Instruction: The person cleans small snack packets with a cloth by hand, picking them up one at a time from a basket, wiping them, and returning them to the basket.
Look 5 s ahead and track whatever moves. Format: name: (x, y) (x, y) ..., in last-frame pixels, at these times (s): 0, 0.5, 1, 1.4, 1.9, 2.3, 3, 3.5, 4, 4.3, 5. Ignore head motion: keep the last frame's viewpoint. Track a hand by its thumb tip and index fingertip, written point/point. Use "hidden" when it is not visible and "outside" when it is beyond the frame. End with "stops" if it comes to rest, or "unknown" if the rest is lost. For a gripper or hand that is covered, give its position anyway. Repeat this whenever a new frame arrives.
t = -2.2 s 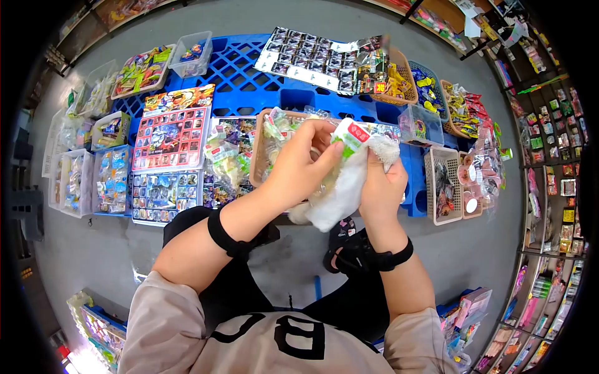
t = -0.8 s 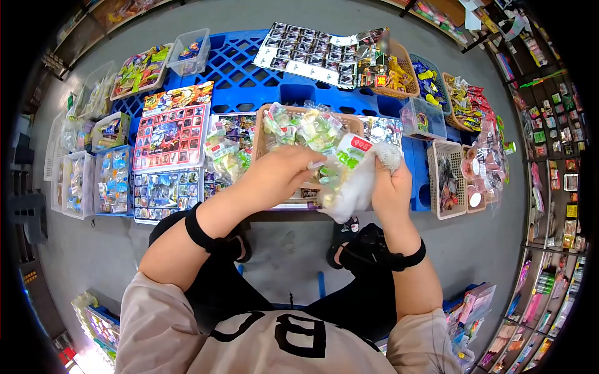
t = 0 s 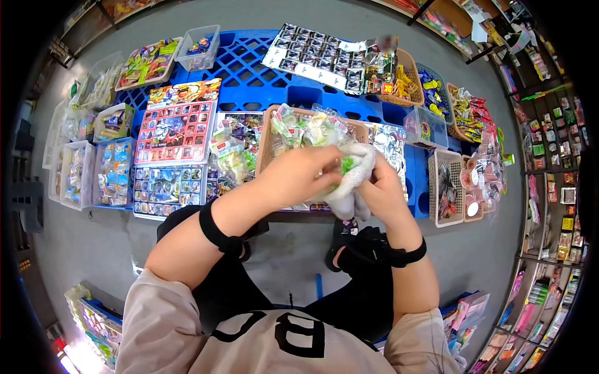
white cloth: (354, 176) (346, 182) (366, 166) (340, 178) (342, 170) (342, 175) (334, 180) (334, 181) (340, 178) (354, 171) (346, 174)
clear snack packet with green label: (339, 170) (322, 175) (319, 131) (349, 152) (343, 137) (338, 141) (328, 132) (337, 122) (306, 115) (301, 102) (339, 111)
left hand: (340, 176)/(339, 162) (329, 150)/(326, 148) (298, 102)/(300, 104) (339, 144)/(332, 134) (336, 123)/(325, 125) (325, 113)/(321, 119) (303, 104)/(300, 109) (316, 105)/(310, 103) (308, 116)/(313, 109) (299, 102)/(308, 96) (347, 121)/(337, 95)
right hand: (352, 170)/(351, 154) (362, 158)/(364, 148) (392, 164)/(388, 143) (348, 154)/(356, 132) (344, 143)/(346, 129) (350, 143)/(343, 131) (335, 159)/(327, 149) (360, 150)/(354, 146) (384, 144)/(361, 134) (400, 181)/(367, 137) (382, 138)/(376, 126)

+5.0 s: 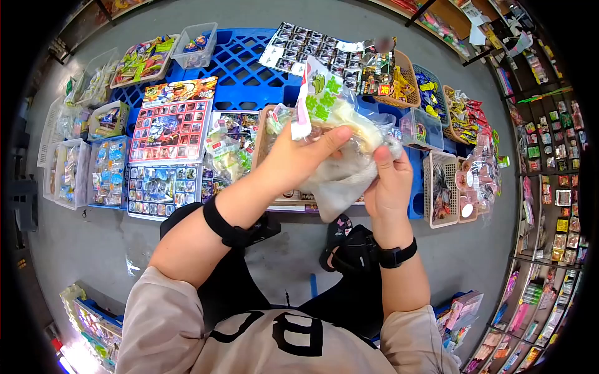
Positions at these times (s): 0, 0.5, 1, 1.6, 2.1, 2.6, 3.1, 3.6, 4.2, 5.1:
white cloth: (344, 178) (358, 186) (372, 150) (373, 182) (380, 165) (365, 178) (358, 188) (316, 199) (438, 184) (437, 181)
clear snack packet with green label: (339, 114) (327, 192) (303, 155) (316, 165) (340, 155) (339, 156) (328, 155) (265, 112) (230, 145) (232, 152)
clear snack packet with green label: hidden hidden hidden hidden hidden hidden hidden hidden (284, 172) (318, 155)
left hand: (347, 126)/(337, 98) (338, 182)/(334, 170) (321, 125)/(323, 123) (353, 154)/(341, 134) (358, 147)/(352, 128) (345, 121)/(337, 131) (335, 122)/(332, 125) (247, 77)/(252, 84) (247, 139)/(246, 131) (334, 153)/(334, 144)
right hand: (381, 143)/(375, 130) (360, 166)/(351, 159) (420, 138)/(386, 117) (364, 150)/(350, 127) (375, 144)/(367, 129) (353, 161)/(357, 149) (359, 158)/(353, 138) (315, 184)/(327, 164) (470, 176)/(464, 166) (444, 181)/(444, 165)

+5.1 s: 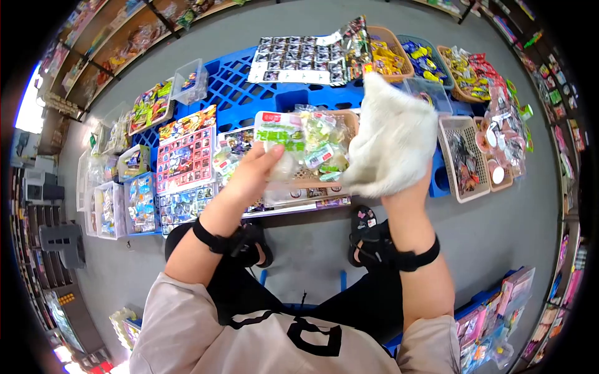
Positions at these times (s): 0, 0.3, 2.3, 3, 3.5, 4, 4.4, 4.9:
white cloth: (393, 138) (299, 142) (308, 151) (289, 155) (317, 160) (306, 144) (303, 156) (299, 160)
clear snack packet with green label: (281, 150) (278, 138) (286, 135) (271, 124) (291, 114) (278, 106) (284, 106) (272, 106)
left hand: (280, 144)/(288, 136) (272, 141)/(302, 134) (274, 114)/(286, 110) (242, 102)/(252, 108) (289, 128)/(287, 128) (278, 122)/(277, 114) (287, 140)/(279, 130) (277, 128)/(280, 114)
right hand: (400, 136)/(399, 118) (277, 151)/(285, 116) (283, 123)/(284, 104) (288, 153)/(286, 137) (319, 111)/(313, 109) (296, 134)/(299, 119) (305, 121)/(299, 115) (300, 131)/(297, 115)

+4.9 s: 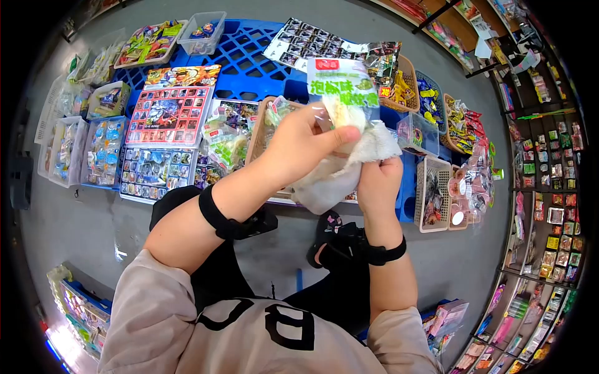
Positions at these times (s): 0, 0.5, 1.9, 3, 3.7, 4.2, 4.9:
white cloth: (348, 168) (346, 159) (371, 150) (367, 148) (345, 153) (349, 156) (349, 160)
clear snack packet with green label: (343, 106) (288, 59) (337, 98) (354, 137) (331, 111) (341, 124) (343, 131)
left hand: (356, 136)/(352, 119) (306, 66)/(307, 59) (336, 104)/(321, 93) (355, 133)/(353, 129) (331, 91)/(329, 96) (343, 116)/(330, 109) (349, 122)/(338, 110)
right hand: (362, 143)/(361, 126) (377, 144)/(369, 124) (393, 124)/(388, 114) (367, 129)/(367, 120) (344, 144)/(347, 128) (345, 151)/(345, 129) (346, 156)/(348, 132)

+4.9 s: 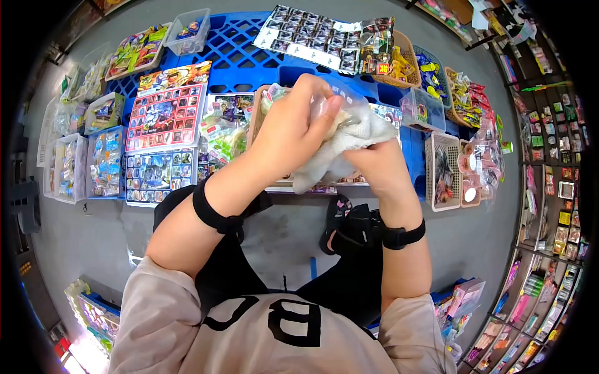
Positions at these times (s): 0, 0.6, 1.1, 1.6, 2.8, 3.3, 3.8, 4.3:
white cloth: (346, 142) (341, 153) (383, 147) (366, 148) (392, 157) (379, 157) (403, 133) (381, 171)
clear snack packet with green label: (337, 112) (322, 116) (309, 95) (333, 101) (221, 131) stops
left hand: (339, 101)/(326, 90) (327, 84)/(314, 82) (289, 51)/(295, 62) (358, 111)/(325, 85) (287, 125)/(280, 98) (338, 139)/(336, 130) (348, 71)/(348, 65) (281, 133)/(276, 119)
right hand: (343, 139)/(342, 113) (338, 147)/(335, 125) (379, 142)/(385, 118) (352, 139)/(367, 122) (427, 137)/(419, 126) (441, 134)/(440, 128) (407, 151)/(403, 115) (368, 180)/(364, 158)

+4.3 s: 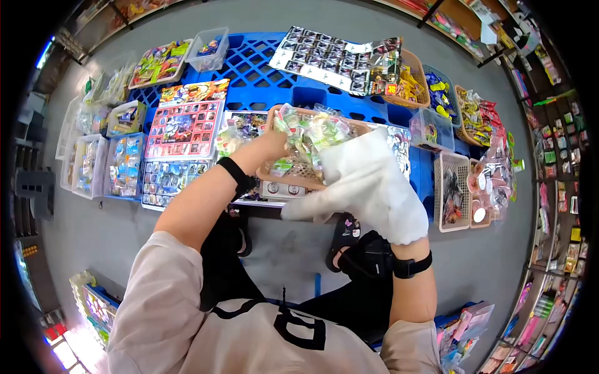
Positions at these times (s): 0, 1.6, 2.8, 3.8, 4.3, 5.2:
white cloth: (373, 185) (371, 164) (310, 172) (336, 177) (332, 182) (351, 156)
clear snack packet with green label: (288, 159) (330, 149) (284, 168) (333, 152) (322, 156) (299, 164)
left hand: (289, 150)/(285, 137) (329, 161)/(345, 129) (295, 151)/(305, 143) (329, 157)/(329, 152) (324, 151)/(323, 150) (322, 123)/(322, 129)
right hand: (359, 194)/(355, 173) (358, 145)/(369, 129) (316, 156)/(321, 141) (347, 172)/(347, 152) (335, 173)/(336, 154) (343, 141)/(347, 131)

